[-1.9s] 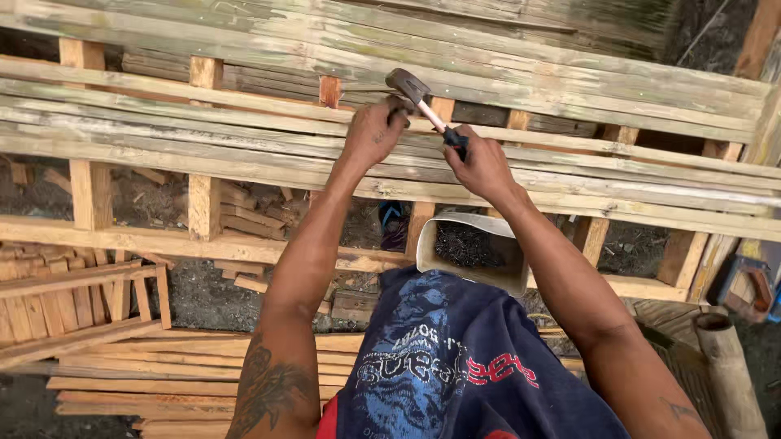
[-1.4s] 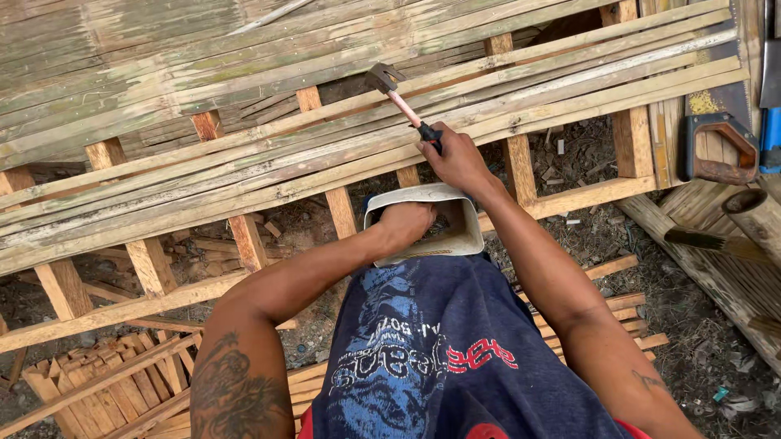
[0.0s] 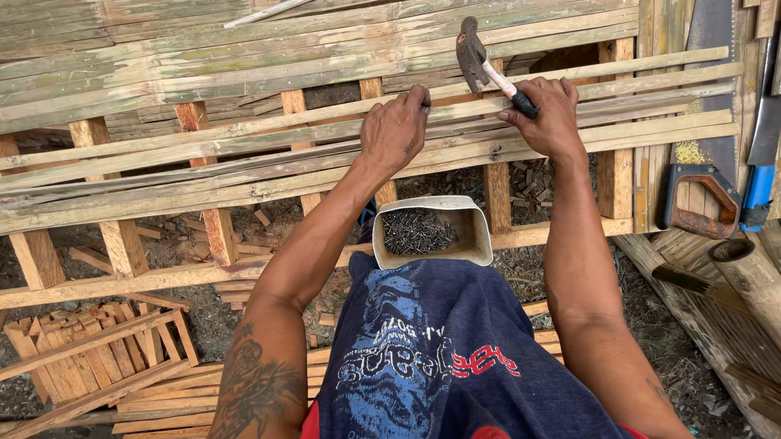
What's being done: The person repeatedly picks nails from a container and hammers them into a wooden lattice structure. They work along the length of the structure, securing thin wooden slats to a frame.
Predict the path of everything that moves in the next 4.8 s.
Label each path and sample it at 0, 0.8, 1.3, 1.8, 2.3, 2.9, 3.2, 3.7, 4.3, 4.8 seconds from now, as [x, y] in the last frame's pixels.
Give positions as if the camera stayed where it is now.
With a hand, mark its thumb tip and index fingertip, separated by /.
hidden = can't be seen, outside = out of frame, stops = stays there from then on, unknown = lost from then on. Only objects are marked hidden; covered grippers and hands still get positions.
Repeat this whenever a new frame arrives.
claw hammer: [498, 79] [413, 56] [489, 33] [462, 43] [545, 34] [616, 87] [622, 104] [615, 94] [629, 92] [622, 86]
long thin bamboo slat: [330, 137] [312, 101] [316, 97] [329, 115] [335, 92] [340, 102] [342, 102] [306, 104] stops
left hand: [423, 110]/[421, 102] [347, 95]/[345, 86] [391, 88]/[397, 81] [431, 83]/[426, 78] [437, 88]/[441, 78] [582, 62]/[588, 56] [593, 69]/[597, 62] [587, 67]/[595, 54] [558, 85]/[563, 72] [555, 79]/[562, 64]
right hand: [495, 117]/[509, 101] [436, 88]/[436, 69] [494, 76]/[503, 63] [471, 81]/[480, 74] [535, 77]/[554, 64] [578, 110]/[590, 112] [599, 135]/[605, 129] [599, 126]/[600, 131] [604, 118]/[599, 121] [616, 114]/[616, 119]

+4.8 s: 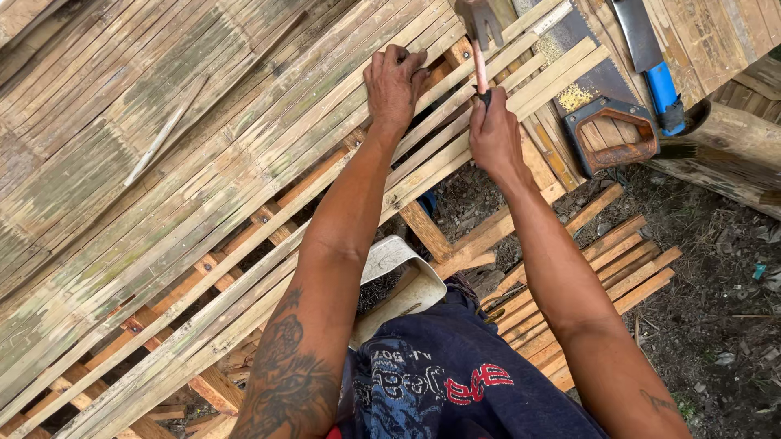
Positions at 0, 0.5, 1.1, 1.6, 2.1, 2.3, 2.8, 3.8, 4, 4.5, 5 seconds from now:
claw hammer: [480, 66] [434, 109] [419, 142] [425, 126] [414, 123] [401, 115] [442, 124] [410, 123] [390, 153] [370, 180] [369, 180]
left hand: [427, 77]/[423, 59] [439, 248]/[437, 240] [425, 266]/[425, 256] [409, 188]/[410, 177] [367, 107]/[364, 102] [366, 107]/[363, 100] [366, 119]/[347, 98] [371, 150]/[362, 132] [414, 246]/[414, 242] [413, 277]/[414, 264] [413, 287]/[412, 280]
right hand: [490, 96]/[495, 95] [442, 142]/[449, 143] [433, 170]/[441, 173] [439, 160]/[442, 150] [428, 146]/[425, 136] [422, 148]/[424, 150] [436, 142]/[433, 137] [422, 148]/[429, 149] [410, 179]/[418, 179] [393, 203]/[397, 201] [392, 201]/[396, 199]

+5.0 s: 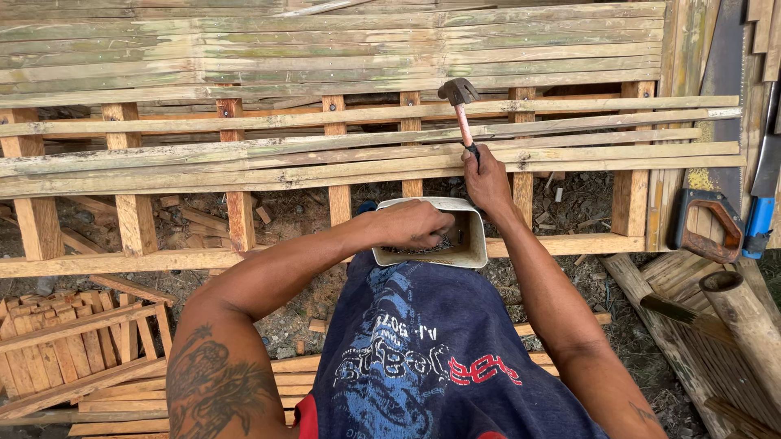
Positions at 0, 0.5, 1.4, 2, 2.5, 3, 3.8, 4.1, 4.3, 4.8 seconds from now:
claw hammer: [464, 124] [456, 106] [447, 103] [438, 87] [432, 133] [424, 129] [393, 102] [384, 100] [376, 101] [408, 122]
left hand: [436, 228]/[437, 225] [411, 83]/[411, 77] [384, 98]/[385, 86] [384, 96]/[385, 85] [421, 237]/[427, 236] [417, 230]/[425, 221] [357, 89]/[353, 80] [358, 87]/[353, 80] [357, 90]/[353, 79] [344, 94]/[331, 67]
right hand: [469, 153]/[468, 157] [463, 135]/[466, 143] [452, 130]/[453, 129] [450, 126]/[458, 134] [442, 156]/[450, 159] [433, 152]/[443, 160] [400, 123]/[408, 127] [396, 123]/[405, 125] [393, 116]/[402, 116] [399, 120]/[403, 117]

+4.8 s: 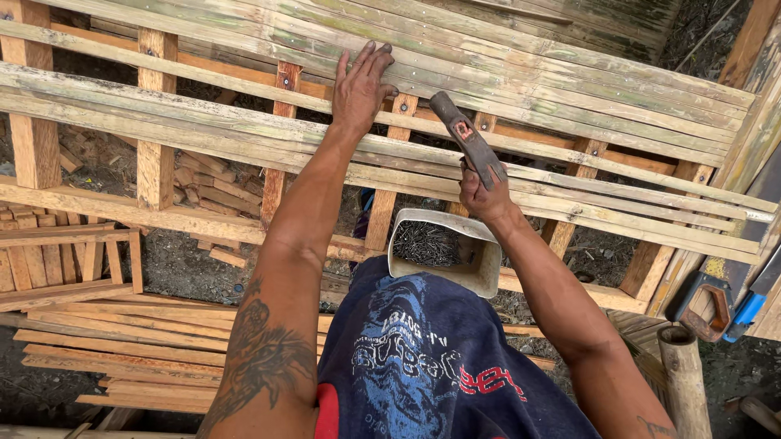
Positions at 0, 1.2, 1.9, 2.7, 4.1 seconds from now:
claw hammer: [470, 149] [443, 104] [432, 145] [382, 111] [299, 37]
left hand: [393, 88]/[389, 56] [388, 89]/[385, 61] [431, 235]/[425, 235] [320, 88]/[320, 81] [273, 51]/[274, 31]
right hand: [463, 145]/[465, 141] [455, 135]/[466, 141] [441, 170]/[454, 176] [393, 133]/[408, 140] [329, 77]/[339, 79]

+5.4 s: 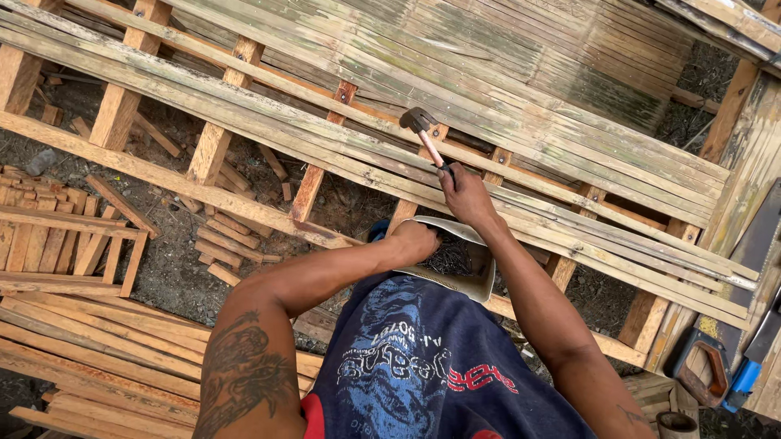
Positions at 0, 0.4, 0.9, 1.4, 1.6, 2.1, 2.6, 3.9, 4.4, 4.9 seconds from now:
claw hammer: [431, 148] [424, 151] [361, 99] outside [265, 5] [251, 2] [244, 5] [464, 139] [497, 168] [561, 190]
left hand: [430, 248]/[427, 249] [433, 255]/[432, 246] [342, 125]/[348, 114] [233, 10]/[229, 8] [232, 14]/[230, 13] [233, 14]/[231, 14] [236, 44]/[224, 3] [434, 248]/[437, 253] [458, 261]/[461, 261] [511, 209]/[521, 206]
right hand: [440, 171]/[447, 176] [434, 174]/[442, 176] [376, 127]/[380, 129] [292, 32]/[297, 38] [281, 33]/[289, 43] [258, 19]/[265, 19] [272, 42]/[280, 44] [461, 166]/[471, 166] [493, 200]/[502, 196] [544, 213]/[548, 213]

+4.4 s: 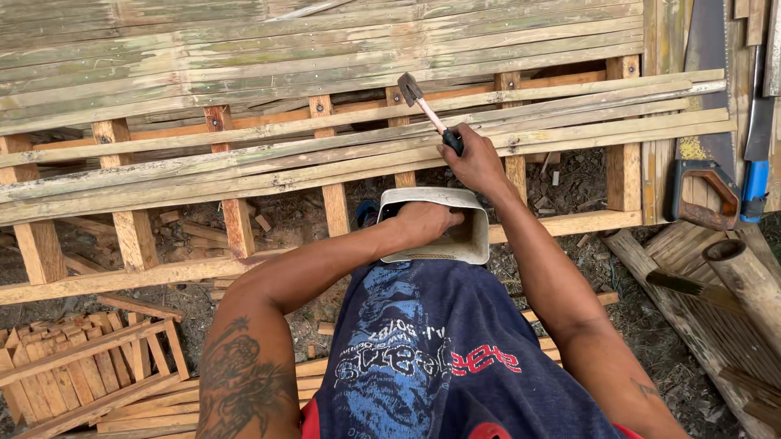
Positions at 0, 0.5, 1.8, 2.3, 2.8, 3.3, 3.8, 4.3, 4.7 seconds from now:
claw hammer: [431, 116] [516, 97] [487, 94] [523, 58] [422, 74] [557, 63] [595, 77] [590, 116] [611, 105]
long thin bamboo slat: [342, 144] [342, 144] [347, 128] [349, 98] [316, 93] [328, 85] [323, 86] [341, 72] [345, 67]
left hand: [446, 226]/[450, 222] [459, 154]/[468, 145] [424, 126]/[424, 117] [429, 79]/[424, 69] [389, 93]/[387, 79] [515, 88]/[519, 76] [499, 83]/[502, 74] [578, 70]/[587, 61] [576, 72]/[578, 66]
right hand: [443, 151]/[453, 140] [509, 131]/[515, 127] [494, 124]/[504, 102] [510, 83]/[531, 62] [445, 98]/[446, 74] [536, 90]/[552, 84] [564, 95]/[567, 94] [574, 136]/[581, 126] [592, 126]/[607, 113]

